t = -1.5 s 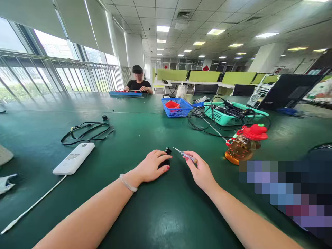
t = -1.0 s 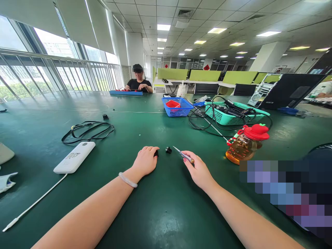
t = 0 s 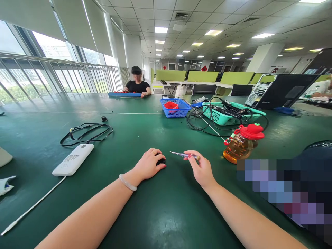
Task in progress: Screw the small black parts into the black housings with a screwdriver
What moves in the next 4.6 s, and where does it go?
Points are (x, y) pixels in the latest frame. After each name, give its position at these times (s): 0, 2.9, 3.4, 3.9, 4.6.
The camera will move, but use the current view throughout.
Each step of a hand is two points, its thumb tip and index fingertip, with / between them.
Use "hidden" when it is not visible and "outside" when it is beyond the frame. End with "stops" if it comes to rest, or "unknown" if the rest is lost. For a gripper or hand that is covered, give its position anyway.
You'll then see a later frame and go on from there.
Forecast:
black plastic housing: (161, 162) (42, 212) (42, 212) (42, 209) (48, 210)

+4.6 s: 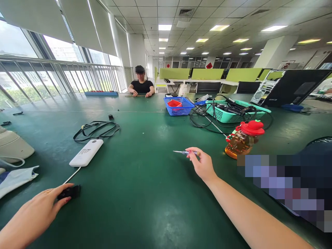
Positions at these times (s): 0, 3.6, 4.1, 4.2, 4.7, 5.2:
small screwdriver: (186, 153) (183, 156) (182, 156) (182, 156) (180, 159) (177, 166)
black plastic housing: (70, 192) (166, 154) (166, 154) (166, 154) (166, 154) (166, 157)
right hand: (189, 151)/(186, 152) (184, 159)/(179, 156) (184, 160)/(179, 156) (184, 160)/(178, 156) (181, 162)/(176, 159) (178, 167)/(173, 166)

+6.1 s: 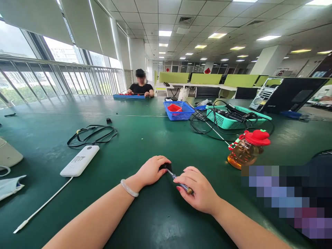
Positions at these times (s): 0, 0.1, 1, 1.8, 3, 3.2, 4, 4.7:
small screwdriver: (181, 182) (181, 183) (174, 186) (175, 184) (176, 184) (175, 184) (182, 175) (186, 172)
right hand: (180, 185)/(175, 184) (180, 185)/(175, 184) (175, 191)/(171, 190) (175, 191)/(172, 190) (177, 189)/(173, 190) (177, 188)/(173, 189) (182, 177)/(177, 177) (186, 173)/(182, 172)

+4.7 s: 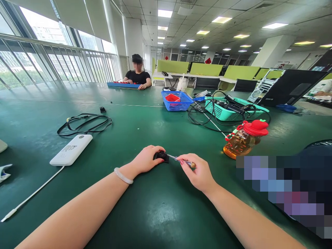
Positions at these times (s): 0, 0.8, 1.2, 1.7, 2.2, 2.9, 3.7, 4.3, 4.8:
small screwdriver: (182, 160) (181, 156) (181, 156) (180, 160) (184, 162) (178, 160) (174, 166) (172, 168) (172, 168)
small black insert part: hidden hidden hidden (167, 168) (175, 167) stops
right hand: (182, 161)/(177, 161) (189, 150)/(184, 153) (188, 150)/(183, 154) (188, 150)/(184, 156) (184, 160)/(181, 163) (182, 161)/(177, 152) (180, 168)/(174, 165) (175, 169)/(170, 168) (173, 168)/(171, 168)

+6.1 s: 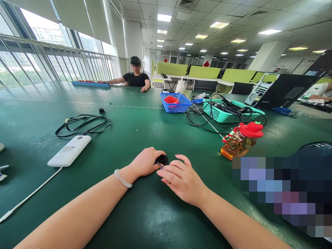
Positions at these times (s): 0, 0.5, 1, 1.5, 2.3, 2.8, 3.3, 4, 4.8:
small screwdriver: (162, 167) (169, 169) (175, 160) (184, 154) (178, 160) (179, 157) (190, 161) (185, 160) (187, 166)
black plastic housing: (162, 160) (162, 159) (161, 159) (161, 159) (161, 159) (161, 154) (160, 157) (159, 156) (166, 163)
left hand: (161, 164)/(166, 157) (162, 164)/(166, 157) (164, 163)/(165, 156) (163, 164)/(165, 155) (163, 164)/(165, 155) (162, 157)/(166, 149) (151, 152)/(155, 150) (162, 158)/(161, 150) (170, 170)/(169, 166)
right hand: (164, 178)/(157, 174) (168, 172)/(166, 171) (179, 156)/(175, 158) (189, 151)/(186, 152) (180, 161)/(176, 160) (184, 159)/(180, 157) (198, 145)/(196, 151) (194, 146)/(192, 151) (191, 147)/(189, 152)

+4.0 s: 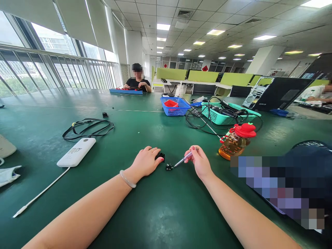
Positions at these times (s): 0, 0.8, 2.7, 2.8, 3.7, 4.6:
small screwdriver: (184, 159) (186, 164) (188, 168) stops
black plastic housing: (160, 156) (166, 162) (61, 188) (62, 187) (64, 187) (64, 190)
left hand: (163, 157)/(161, 151) (171, 169)/(169, 165) (49, 185)/(62, 175) (52, 185)/(66, 175) (64, 187)/(63, 174) (62, 188)/(64, 178)

